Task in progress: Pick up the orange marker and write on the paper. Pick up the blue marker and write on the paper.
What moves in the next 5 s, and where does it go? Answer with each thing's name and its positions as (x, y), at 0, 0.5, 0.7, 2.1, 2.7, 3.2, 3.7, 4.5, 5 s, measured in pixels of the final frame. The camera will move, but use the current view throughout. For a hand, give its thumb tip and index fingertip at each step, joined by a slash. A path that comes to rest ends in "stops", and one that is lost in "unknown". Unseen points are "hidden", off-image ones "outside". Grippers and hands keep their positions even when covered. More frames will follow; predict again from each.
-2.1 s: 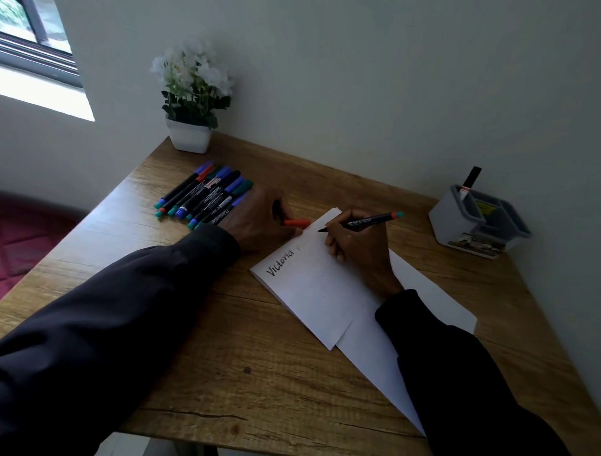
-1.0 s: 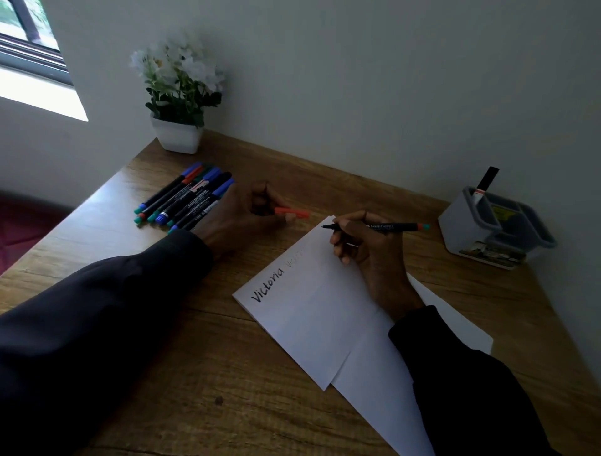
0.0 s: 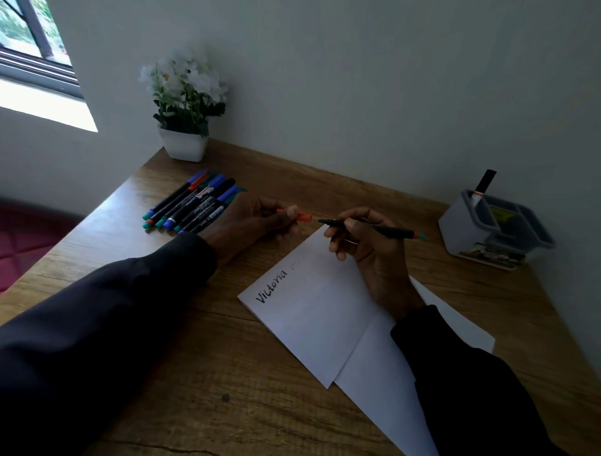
orange marker with black barrel: (373, 229) (365, 228) (362, 228) (364, 217) (488, 190) (499, 188) (479, 205) stops
orange marker cap: (297, 215) (301, 218) (308, 222) (352, 192) (519, 161) (515, 169) (485, 191) stops
left hand: (293, 211)/(302, 218) (298, 218)/(307, 220) (304, 221)/(312, 222) (334, 196)/(335, 204) (311, 210)/(311, 210) (314, 208)/(316, 213) (315, 211)/(318, 214) (280, 227)/(285, 230) (207, 225)/(217, 222)
right hand: (344, 222)/(337, 220) (338, 220)/(336, 222) (335, 220)/(329, 224) (363, 228)/(365, 222) (484, 188)/(488, 190) (489, 193)/(498, 196) (486, 204)/(488, 206) (398, 217)/(398, 216) (287, 231)/(289, 227)

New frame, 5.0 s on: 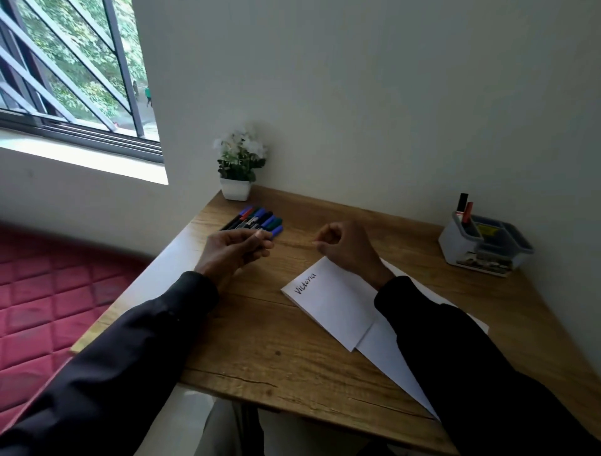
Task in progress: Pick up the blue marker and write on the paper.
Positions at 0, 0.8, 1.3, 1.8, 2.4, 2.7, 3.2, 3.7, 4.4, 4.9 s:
blue marker with black barrel: (267, 238) (283, 250) (366, 225) (364, 236) (365, 235) (384, 231) (373, 243) stops
blue marker cap: (276, 230) (305, 242) (334, 232) (335, 236) (332, 237) (323, 231) (322, 241) (323, 242) (325, 246) (324, 247)
left hand: (262, 236)/(267, 236) (243, 221)/(251, 222) (298, 233)/(301, 232) (330, 241)/(334, 234) (322, 239)/(324, 241) (317, 233)/(318, 231) (319, 245)/(320, 240) (321, 246)/(320, 243) (321, 249)/(321, 246) (321, 251)/(319, 246)
right hand: (315, 245)/(316, 242) (299, 245)/(296, 243) (346, 230)/(343, 228) (348, 230)/(344, 238) (352, 230)/(335, 237) (372, 226)/(353, 229) (348, 248)/(345, 250) stops

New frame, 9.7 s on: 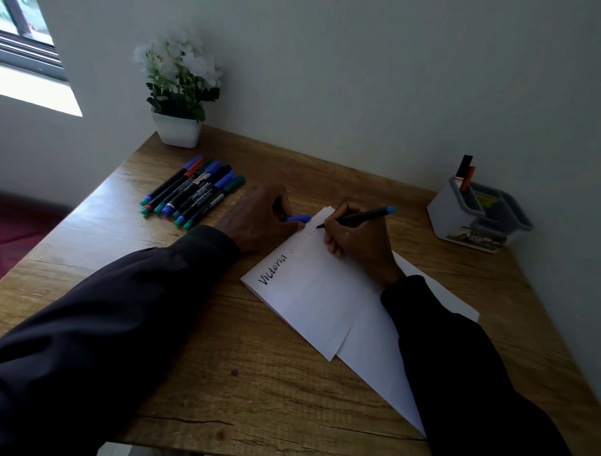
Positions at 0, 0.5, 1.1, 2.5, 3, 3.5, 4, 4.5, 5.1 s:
blue marker with black barrel: (357, 217) (356, 217) (359, 216) (370, 212) (393, 207) (367, 206) (357, 208) (354, 207) (336, 202)
blue marker cap: (298, 218) (298, 219) (298, 218) (298, 218) (300, 204) (301, 198) (302, 200) (313, 206) (306, 197)
left hand: (298, 222)/(289, 215) (298, 222)/(290, 215) (299, 223)/(289, 214) (299, 222)/(288, 214) (299, 208)/(291, 204) (292, 202)/(298, 192) (294, 205)/(300, 194) (301, 208)/(306, 201) (297, 200)/(301, 189)
right hand: (326, 219)/(330, 226) (326, 220)/(331, 225) (327, 220)/(333, 225) (339, 212)/(342, 215) (362, 195)/(359, 196) (347, 201)/(342, 197) (343, 201)/(331, 201) (335, 197)/(330, 206) (344, 192)/(323, 199)

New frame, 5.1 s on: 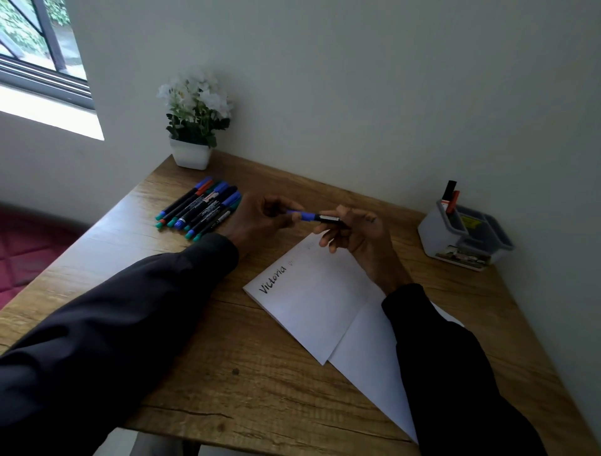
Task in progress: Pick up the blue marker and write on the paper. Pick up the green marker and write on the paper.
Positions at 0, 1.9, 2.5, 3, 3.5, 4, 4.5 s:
blue marker with black barrel: (331, 220) (460, 208) (455, 207) (450, 201) stops
blue marker cap: (303, 215) (468, 193) (462, 192) (454, 190) stops
green marker with black barrel: (220, 220) (220, 220) (220, 220) (220, 220) (220, 220) (220, 220) (235, 231)
right hand: (337, 211)/(319, 217) (450, 208)/(460, 209) (450, 210)/(462, 201) (456, 204)/(458, 199) (366, 221)/(368, 217) (256, 227)/(250, 216) (251, 224)/(233, 215)

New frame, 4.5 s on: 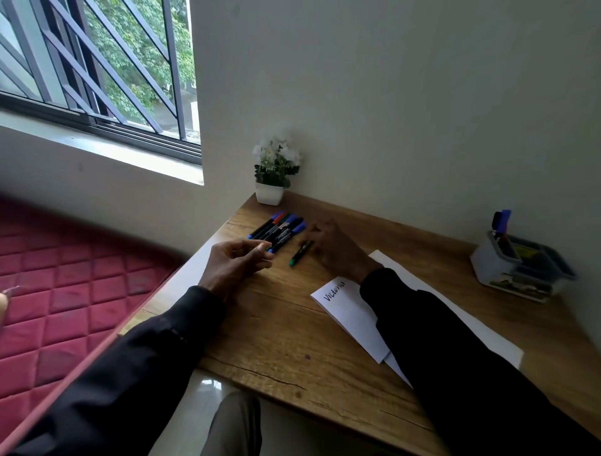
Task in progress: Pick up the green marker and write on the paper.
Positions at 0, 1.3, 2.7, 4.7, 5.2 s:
green marker with black barrel: (302, 251) (406, 242) (377, 292) (377, 299) (376, 298)
green marker cap: hidden (370, 242) (337, 259) (335, 253) (335, 253)
left hand: (265, 247)/(268, 244) (359, 243)/(363, 243) (328, 259)/(339, 256) (330, 285)/(339, 255) (331, 285)/(340, 253)
right hand: (314, 247)/(300, 239) (388, 235)/(371, 234) (347, 295)/(346, 297) (344, 301)/(349, 305) (345, 299)/(348, 303)

